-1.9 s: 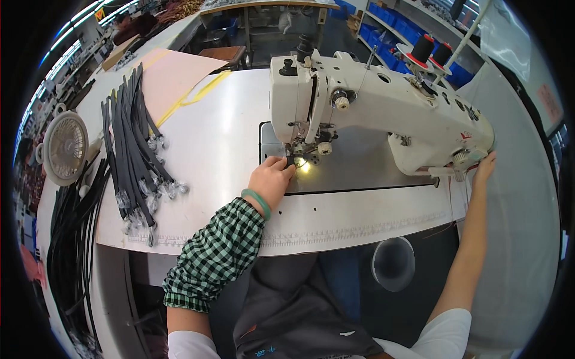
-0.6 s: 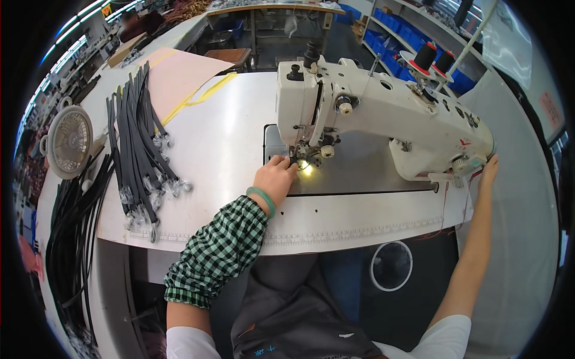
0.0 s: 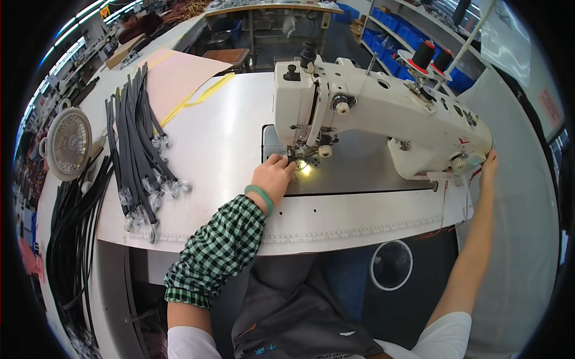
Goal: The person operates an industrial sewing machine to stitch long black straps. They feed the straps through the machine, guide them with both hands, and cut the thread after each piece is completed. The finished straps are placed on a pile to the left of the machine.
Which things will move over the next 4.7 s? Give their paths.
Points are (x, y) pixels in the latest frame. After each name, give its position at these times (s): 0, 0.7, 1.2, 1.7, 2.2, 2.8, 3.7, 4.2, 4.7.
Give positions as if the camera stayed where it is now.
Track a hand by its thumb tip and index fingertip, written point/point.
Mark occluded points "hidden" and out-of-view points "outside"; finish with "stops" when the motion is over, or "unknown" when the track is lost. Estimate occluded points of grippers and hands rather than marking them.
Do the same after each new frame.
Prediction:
black strap with metal clasp: (292, 159) (292, 157) (292, 157) (291, 158) (290, 157) (290, 157) (266, 100) stops
black strap with metal clasp: hidden hidden hidden hidden hidden hidden hidden (168, 161) (281, 277)
left hand: (286, 173)/(292, 164) (288, 170)/(291, 165) (288, 169)/(290, 165) (287, 172)/(288, 168) (286, 171)/(289, 166) (287, 170)/(289, 164) (211, 170)/(222, 149) (265, 228)/(274, 213) (230, 190)/(235, 194)
right hand: (492, 147)/(486, 149) (493, 150)/(488, 150) (494, 148)/(487, 148) (492, 141)/(490, 145) (491, 147)/(486, 148) (490, 157)/(483, 152) (491, 169)/(491, 169) (334, 221)/(324, 207) (285, 298)/(284, 302)

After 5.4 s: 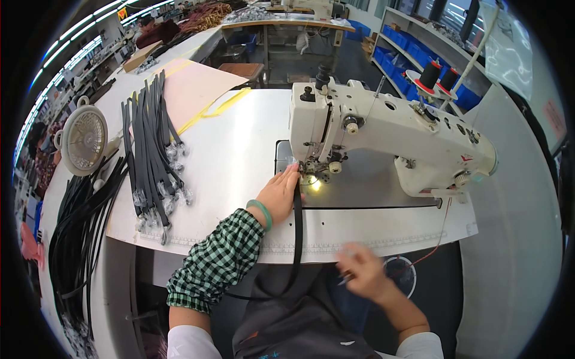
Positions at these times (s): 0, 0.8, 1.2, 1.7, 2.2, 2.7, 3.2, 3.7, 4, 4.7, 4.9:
black strap with metal clasp: (297, 256) (290, 240) (293, 239) (294, 244) (294, 246) (294, 246) (297, 247) (299, 247) (298, 245) (295, 250) (293, 250)
left hand: (302, 194)/(298, 170) (295, 194)/(298, 181) (296, 191)/(299, 178) (292, 192)/(301, 178) (292, 192)/(301, 178) (290, 192)/(300, 177) (295, 191)/(303, 178) (300, 188)/(305, 176) (295, 191)/(304, 177) stops
right hand: (350, 264)/(348, 252) (494, 141)/(494, 146) (492, 137)/(491, 144) (491, 137)/(490, 145) (496, 171)/(492, 169) (495, 151)/(490, 161) (501, 164)/(498, 165) (492, 180)/(489, 179) (497, 163)/(495, 166) (496, 169)/(495, 169) (499, 144)/(498, 144)

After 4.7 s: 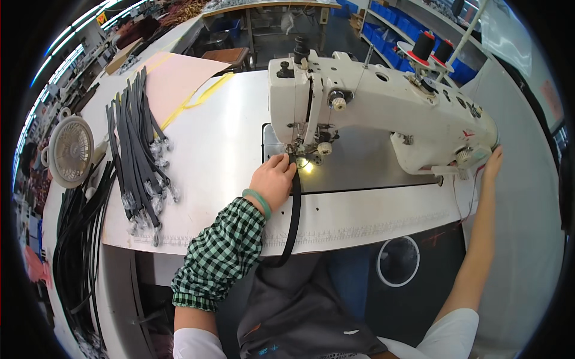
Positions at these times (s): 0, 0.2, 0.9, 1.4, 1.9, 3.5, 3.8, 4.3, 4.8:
black strap with metal clasp: (291, 238) (289, 238) (290, 238) (297, 235) (289, 236) (307, 226) (295, 222) (302, 231) (302, 231)
thread snips on a red string: hidden hidden hidden hidden hidden hidden (326, 206) (313, 169) (283, 163)
left hand: (285, 180)/(293, 165) (284, 177)/(292, 163) (284, 174)/(294, 160) (289, 177)/(295, 162) (284, 175)/(291, 162) (274, 126)/(271, 122) (277, 109)/(277, 97) (263, 181)/(268, 161) (265, 178)/(269, 161)
right hand: (499, 146)/(497, 145) (500, 119)/(499, 120) (500, 122)/(498, 127) (498, 151)/(490, 148) (499, 126)/(498, 132) (307, 221)/(300, 205) (306, 210)/(299, 197) (318, 181)/(322, 170) (298, 171)/(296, 165)

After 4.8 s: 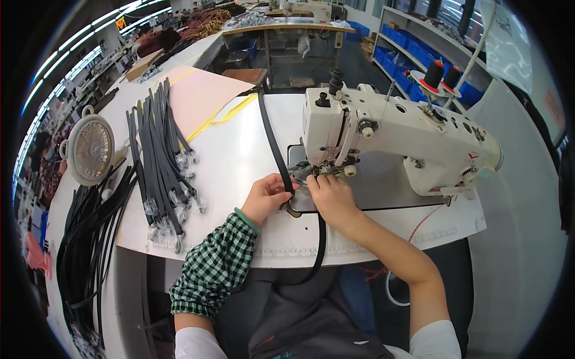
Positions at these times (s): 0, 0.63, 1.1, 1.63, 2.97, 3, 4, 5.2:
black strap with metal clasp: (269, 130) (267, 135) (264, 132) (133, 121) hidden hidden hidden hidden
black strap with metal clasp: (322, 247) (320, 249) (325, 253) (329, 246) (324, 257) (324, 257) (324, 250) (318, 200)
thread snips on a red string: (305, 183) (333, 237) (335, 237) (338, 234) (334, 242) stops
left hand: (288, 197)/(292, 181) (286, 200)/(287, 173) (280, 196)/(277, 170) (53, 217)/(54, 203) (312, 201)/(314, 191) (313, 202)/(314, 190) (313, 209)/(318, 190) (313, 208)/(318, 190)
right hand: (319, 191)/(317, 185) (322, 229)/(321, 221) (322, 229)/(319, 221) (327, 229)/(322, 220) (321, 239)/(320, 230) stops

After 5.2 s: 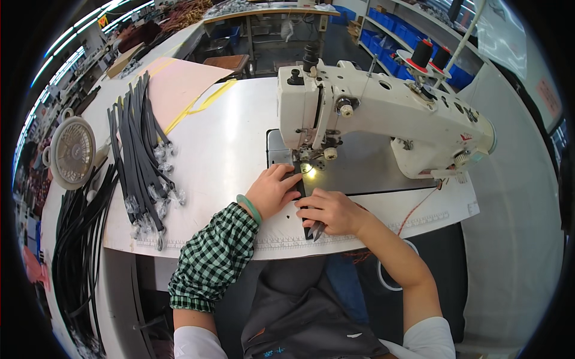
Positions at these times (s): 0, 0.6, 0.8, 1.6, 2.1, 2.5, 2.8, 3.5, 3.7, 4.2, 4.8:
black strap with metal clasp: (301, 187) (301, 183) (300, 178) (298, 161) (288, 135) (281, 114) (275, 99) (247, 108) (236, 112) stops
thread snips on a red string: (317, 230) (317, 230) (318, 229) (339, 230) hidden hidden hidden hidden hidden hidden hidden
left hand: (296, 195)/(300, 175) (296, 196)/(300, 175) (296, 194)/(298, 177) (291, 177)/(294, 170) (287, 152)/(293, 145) (282, 154)/(284, 153) (289, 153)/(288, 148) (291, 165)/(289, 162) (285, 166)/(282, 162) stops
right hand: (308, 224)/(306, 217) (308, 224)/(307, 216) (308, 223)/(307, 215) (332, 223)/(329, 215) (451, 158)/(450, 148) (487, 130)/(485, 136) (494, 143)/(489, 146) (494, 151)/(489, 150) (494, 138)/(490, 141) (494, 138)/(491, 142) (496, 130)/(495, 134)

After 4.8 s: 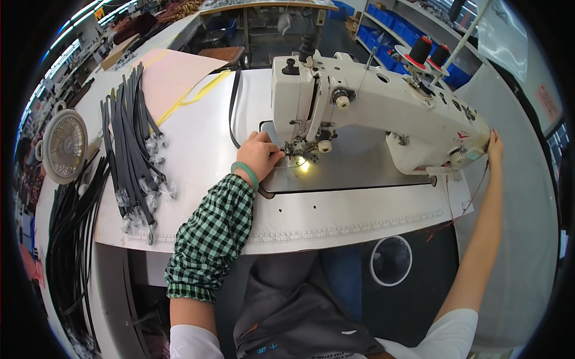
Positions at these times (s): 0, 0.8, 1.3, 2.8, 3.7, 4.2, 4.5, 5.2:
black strap with metal clasp: (233, 103) (242, 118) (240, 117) (307, 246) (303, 238) (298, 191) (300, 183) (298, 174)
thread snips on a red string: hidden hidden hidden (306, 218) (311, 229) (316, 226) (320, 223) (319, 219)
left hand: (280, 155)/(276, 152) (291, 188)/(292, 186) (298, 178)/(291, 173) (299, 297)/(306, 283) (277, 203)/(287, 185) (291, 191)/(294, 168) (295, 190)/(297, 166) (297, 189)/(300, 165)
right hand: (493, 130)/(491, 134) (484, 154)/(477, 151) (464, 166)/(459, 162) (302, 212)/(298, 206) (302, 223)/(304, 216) (305, 220)/(304, 215) (307, 218)/(305, 213) (308, 214)/(305, 209)

